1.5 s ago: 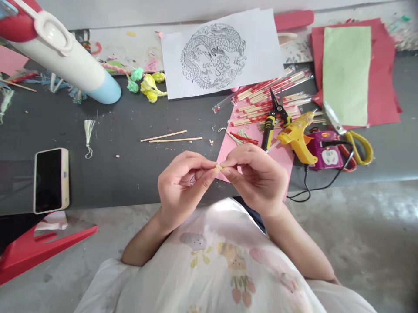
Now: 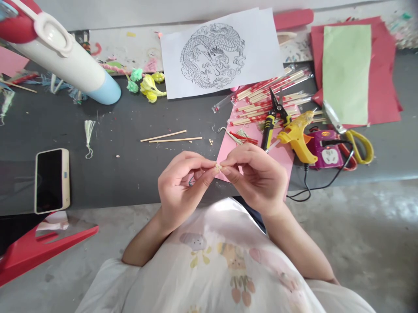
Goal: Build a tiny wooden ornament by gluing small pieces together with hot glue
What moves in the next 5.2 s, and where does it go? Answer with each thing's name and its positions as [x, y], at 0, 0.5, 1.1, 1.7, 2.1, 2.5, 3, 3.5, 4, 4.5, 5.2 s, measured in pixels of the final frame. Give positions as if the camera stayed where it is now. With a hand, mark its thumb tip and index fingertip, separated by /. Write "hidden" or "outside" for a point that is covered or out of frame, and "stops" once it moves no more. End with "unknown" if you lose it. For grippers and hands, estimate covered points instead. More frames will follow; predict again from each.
tiny wooden ornament cluster: [218, 166] [218, 166] [215, 159] [218, 164] [222, 173] [226, 176] [227, 176] [226, 176] [226, 177] [226, 176] [222, 166]
left hand: [217, 173]/[218, 168] [218, 173]/[218, 168] [214, 158]/[215, 169] [220, 163]/[215, 178] [223, 177]/[220, 175] [223, 180]/[225, 175] [224, 179]/[226, 176] [221, 179]/[227, 178] [224, 180]/[225, 177] [223, 180]/[224, 176] [226, 166]/[226, 174]
right hand: [222, 170]/[222, 169] [221, 170]/[221, 169] [227, 159]/[221, 159] [224, 163]/[221, 166] [231, 172]/[230, 169] [230, 180]/[230, 176] [231, 180]/[230, 177] [230, 179]/[228, 178] [228, 181]/[229, 179] [230, 180]/[231, 178] [231, 171]/[231, 166]

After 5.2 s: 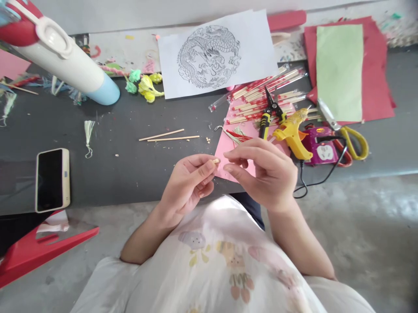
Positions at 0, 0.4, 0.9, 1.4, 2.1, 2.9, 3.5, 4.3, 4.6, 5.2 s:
tiny wooden ornament cluster: [216, 161] [221, 166] [220, 170] [219, 171] [216, 169] [216, 167] [186, 155] [197, 156] [203, 157] [206, 157]
left hand: [220, 160]/[221, 169] [221, 165]/[222, 171] [224, 178]/[223, 171] [218, 178]/[220, 170] [212, 173]/[217, 168] [212, 174]/[213, 168] [186, 158]/[184, 156] [196, 159]/[195, 157] [201, 160]/[200, 158] [205, 161]/[204, 159]
right hand: [226, 166]/[225, 160] [226, 169]/[223, 164] [229, 170]/[224, 171] [226, 170]/[222, 171] [222, 170]/[219, 170] [222, 167]/[219, 168] [262, 161]/[263, 161] [256, 165]/[253, 164] [249, 168]/[250, 164] [247, 173]/[246, 179]

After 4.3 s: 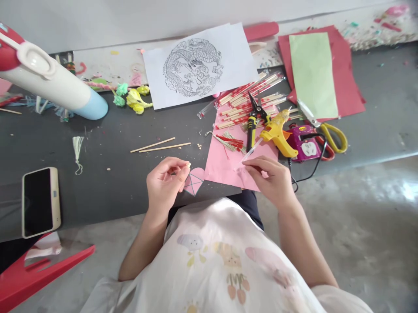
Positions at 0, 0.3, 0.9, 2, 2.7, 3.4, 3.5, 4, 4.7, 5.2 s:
tiny wooden ornament cluster: [189, 164] [194, 165] [198, 165] [213, 176] [199, 181] [200, 173] stops
yellow hot glue gun: [276, 130] [276, 130] [276, 130] [276, 130] [276, 130] [276, 129] [276, 129] [308, 157] [278, 213] [270, 209]
left hand: [188, 168]/[187, 166] [192, 169]/[192, 166] [196, 169]/[195, 167] [212, 179]/[212, 175] [199, 184]/[198, 184] [198, 177]/[197, 178] [196, 177]/[195, 178] [200, 172]/[199, 173] [201, 181]/[200, 176] [200, 178]/[198, 174]
right hand: [247, 168]/[244, 166] [240, 171]/[241, 167] [239, 176]/[239, 182] [218, 177]/[215, 178] [205, 181]/[201, 181] [264, 144]/[283, 140] [268, 142]/[282, 140] [289, 169]/[282, 162] [276, 239]/[248, 222] [263, 235]/[243, 223]

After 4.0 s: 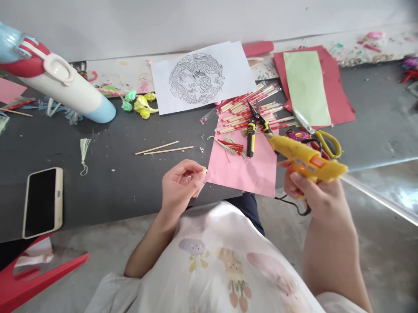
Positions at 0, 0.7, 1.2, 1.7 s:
yellow hot glue gun: [304, 160] [277, 209] [269, 205] [267, 203]
right hand: [288, 171]/[280, 165] [277, 234]/[250, 220] [264, 230]/[245, 221] [260, 224]/[246, 224]

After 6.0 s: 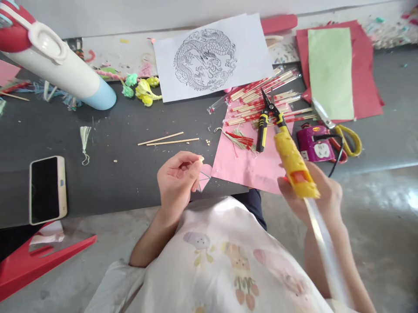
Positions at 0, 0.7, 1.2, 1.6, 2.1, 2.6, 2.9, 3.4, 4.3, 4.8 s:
tiny wooden ornament cluster: [201, 159] [191, 155] [181, 158] [178, 159] [187, 159] [199, 163] [202, 166] [203, 170] [203, 163] [190, 156]
yellow hot glue gun: [294, 163] [281, 133] [280, 137] stops
small cut wooden piece: [208, 143] [208, 143] [208, 143] [207, 144] [203, 146] [202, 162] [200, 165] [201, 169] [208, 165] [211, 154]
left hand: [201, 161]/[200, 161] [190, 157]/[189, 157] [180, 162]/[179, 160] [177, 163]/[176, 161] [187, 164]/[186, 160] [199, 170]/[196, 166] [203, 173]/[200, 167] [203, 172]/[203, 170] [202, 166]/[200, 165] [190, 159]/[188, 159]
right hand: [274, 181]/[280, 168] [272, 148]/[275, 141] [215, 142]/[214, 145] [212, 143]/[213, 146] [208, 147]/[209, 147] [211, 162]/[209, 163] [211, 165]/[208, 169] [213, 169]/[208, 173] [218, 162]/[216, 166] [215, 155]/[213, 157]

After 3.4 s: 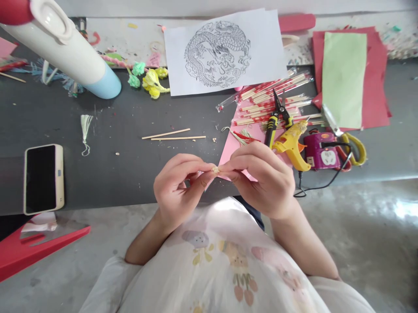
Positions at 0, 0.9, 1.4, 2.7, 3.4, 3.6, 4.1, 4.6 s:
tiny wooden ornament cluster: [216, 170] [214, 163] [199, 154] [189, 144] [193, 146] [198, 148] [200, 151] [200, 152]
yellow hot glue gun: [291, 141] [291, 141] [291, 141] [291, 139] [355, 155] [341, 168] [253, 175] [246, 176]
small cut wooden piece: [218, 170] [225, 166] [218, 154] hidden hidden hidden hidden hidden
left hand: [214, 173]/[215, 170] [214, 166]/[210, 165] [199, 158]/[197, 157] [192, 146]/[187, 145] [194, 147]/[191, 147] [198, 149]/[195, 150] [200, 155]/[198, 152] [200, 156]/[199, 152]
right hand: [226, 171]/[222, 175] [230, 163]/[229, 167] [222, 154]/[219, 156] [283, 155]/[298, 148] [319, 168]/[323, 159] [311, 185]/[300, 174] [246, 196]/[236, 192] [237, 195]/[232, 200]

